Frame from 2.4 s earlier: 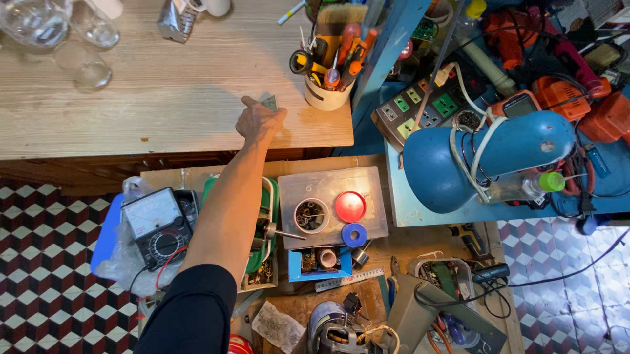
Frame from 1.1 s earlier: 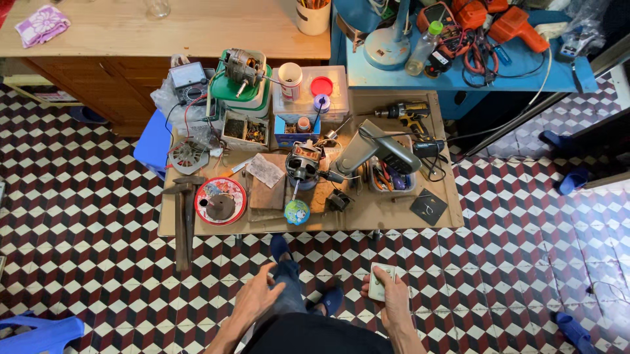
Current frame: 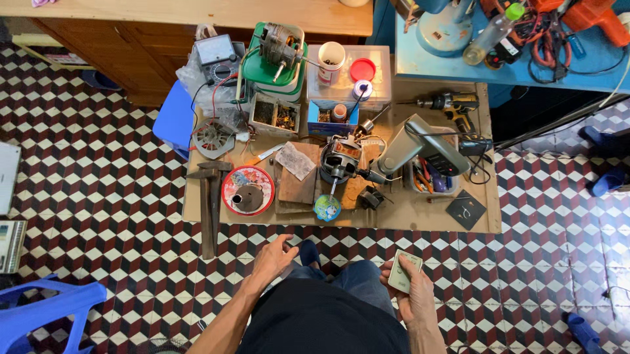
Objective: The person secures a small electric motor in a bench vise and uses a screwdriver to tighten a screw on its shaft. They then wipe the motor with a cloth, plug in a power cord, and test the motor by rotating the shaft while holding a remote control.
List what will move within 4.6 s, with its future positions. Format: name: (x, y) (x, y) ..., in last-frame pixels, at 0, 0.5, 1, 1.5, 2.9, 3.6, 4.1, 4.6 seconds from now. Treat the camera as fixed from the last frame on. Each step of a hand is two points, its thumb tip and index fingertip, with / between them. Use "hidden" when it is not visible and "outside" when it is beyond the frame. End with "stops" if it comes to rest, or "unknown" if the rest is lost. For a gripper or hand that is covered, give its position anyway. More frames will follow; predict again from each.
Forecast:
left hand: (296, 250)/(290, 236) (327, 193)/(329, 201) (336, 195)/(334, 201) (339, 196)/(332, 198) (337, 197)/(332, 197) (340, 193)/(336, 198) (338, 195)/(335, 202) (338, 198)/(333, 206)
right hand: (404, 258)/(396, 259) (400, 254)/(395, 256) (407, 264)/(400, 266) (399, 260)/(392, 263) (416, 254)/(410, 254) (410, 261)/(405, 261) stops

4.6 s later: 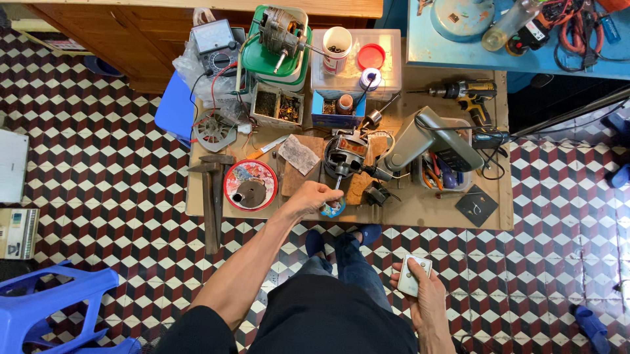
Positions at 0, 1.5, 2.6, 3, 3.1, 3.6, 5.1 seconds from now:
small grey-green and yellow remote control: (413, 275) (454, 129) (422, 127) (418, 131) (417, 130) (423, 43) (425, 41)
small electric motor with copper windings and a shaft: (346, 154) (332, 153) (333, 158) (332, 157) (333, 156) (334, 152) (324, 144)
left hand: (343, 193)/(337, 201) (322, 189)/(321, 201) (326, 196)/(318, 200) (325, 195)/(321, 205) (325, 193)/(324, 206) (325, 193)/(323, 196) (311, 176)/(323, 186)
right hand: (413, 261)/(407, 260) (434, 132)/(425, 137) (408, 135)/(402, 140) (405, 141)/(400, 144) (404, 138)/(399, 142) (413, 45)/(410, 48) (349, 144)/(309, 129)

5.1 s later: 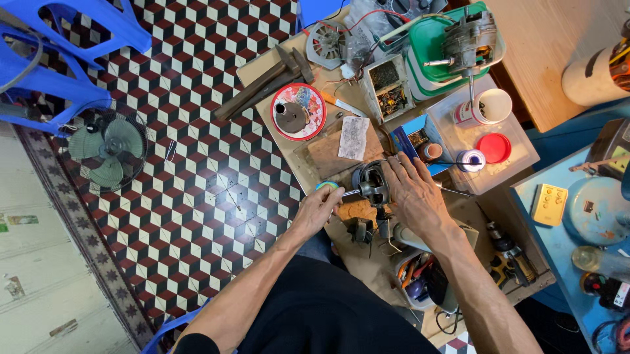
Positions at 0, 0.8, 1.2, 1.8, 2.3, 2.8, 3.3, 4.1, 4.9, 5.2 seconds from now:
small electric motor with copper windings and a shaft: (379, 183) (376, 182) (389, 190) (378, 211) (374, 214) (370, 213) (368, 213) (356, 210) stops
small white cloth: hidden hidden hidden (291, 230) (289, 231) (287, 232) (282, 236) hidden (268, 239) (270, 239)
left hand: (340, 190)/(338, 204) (332, 183)/(333, 190) (384, 196)/(371, 172) (381, 217)/(365, 199) (379, 228)/(365, 203) (374, 227)/(366, 196) (371, 231)/(362, 191) (402, 188)/(385, 172) (389, 177)/(381, 178) (388, 177)/(380, 178)
right hand: (394, 206)/(385, 160) (383, 207)/(385, 160) (335, 234)/(332, 232) (322, 222)/(311, 217) (323, 225)/(314, 217) (321, 223)/(310, 220) (318, 222)/(307, 218) (310, 217)/(299, 212) (308, 225)/(299, 220) (307, 226)/(299, 217)

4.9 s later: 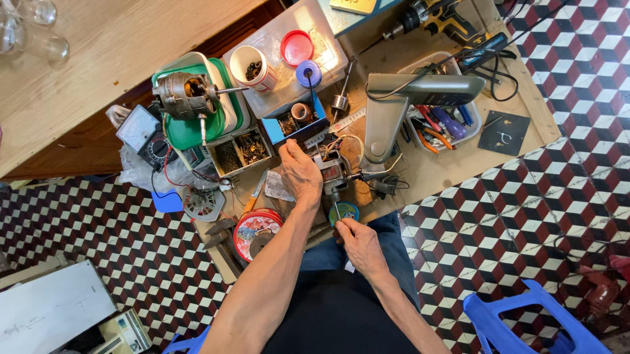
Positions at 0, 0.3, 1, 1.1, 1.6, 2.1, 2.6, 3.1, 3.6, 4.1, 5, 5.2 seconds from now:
small electric motor with copper windings and a shaft: (330, 174) (330, 174) (329, 170) (330, 169) (331, 167) (329, 169) (330, 169) (324, 163) (330, 165) (319, 156) (301, 148) (298, 151)
small white cloth: (349, 265) (350, 263) (343, 266) (342, 266) (341, 264) (337, 258) (330, 228) (332, 221) (354, 239) hidden hidden hidden
orange-handled pliers: (431, 137) (431, 137) (431, 137) (431, 137) (431, 137) (431, 137) (431, 137) (431, 137) (431, 137) (425, 112) (404, 105) (416, 105)
left hand: (289, 140)/(295, 144) (290, 140)/(296, 144) (287, 139)/(294, 136) (288, 139)/(295, 136) (288, 137)/(296, 134) (288, 147)/(294, 144) (345, 217)/(351, 219) (352, 214)/(347, 222) (349, 208)/(356, 208) (339, 197)/(336, 198) (321, 191)/(319, 193) (321, 190)/(317, 193)
right hand: (338, 223)/(335, 230) (340, 223)/(332, 229) (344, 208)/(337, 213) (340, 211)/(338, 212) (343, 208)/(337, 214) (347, 212)/(343, 221) (366, 225)/(363, 231) (419, 170)/(414, 179) (461, 222)/(454, 220) (430, 120)/(436, 114) (406, 119)/(416, 109) (419, 116)/(429, 116)

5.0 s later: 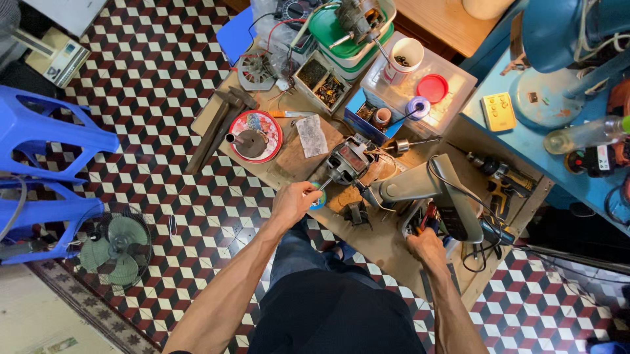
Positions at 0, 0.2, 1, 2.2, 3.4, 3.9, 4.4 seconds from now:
small white cloth: hidden hidden (304, 220) hidden (306, 212) (292, 230) hidden
orange-handled pliers: (417, 224) (423, 233) (338, 227) (351, 230) (339, 204) (327, 204) (420, 246)
left hand: (320, 194)/(316, 193) (321, 193)/(316, 191) (320, 202)/(329, 208) (319, 202)/(310, 193) (309, 188)/(322, 192) (292, 203)/(299, 205) (324, 198)/(318, 194)
right hand: (408, 232)/(419, 235) (415, 240)/(418, 248) (331, 230)/(336, 223) (345, 237)/(347, 229) (334, 209)/(336, 202) (330, 211)/(331, 201) (412, 252)/(413, 258)

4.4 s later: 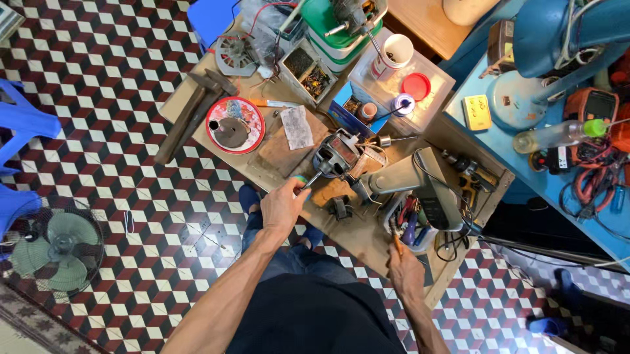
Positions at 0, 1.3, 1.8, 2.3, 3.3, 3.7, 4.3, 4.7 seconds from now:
small grey-green and yellow remote control: (476, 112) (476, 112) (476, 112) (476, 112) (460, 145) (382, 266) (345, 292) (331, 295)
small electric motor with copper windings and a shaft: (337, 155) (336, 154) (336, 155) (339, 155) (334, 152) (335, 157) (337, 172) (339, 170)
orange-handled pliers: (397, 239) (398, 224) stops
left hand: (309, 191)/(302, 187) (308, 191)/(302, 189) (300, 180)/(312, 199) (309, 190)/(307, 193) (314, 178)/(308, 179) (315, 189)/(307, 189) (315, 199)/(308, 205) (321, 195)/(311, 195)
right hand: (390, 244)/(390, 250) (381, 246)/(392, 234) (373, 248)/(381, 238) (407, 214)/(411, 206) (463, 148)/(459, 137) (397, 251)/(385, 232) (352, 284)/(346, 271) (338, 284)/(333, 279)

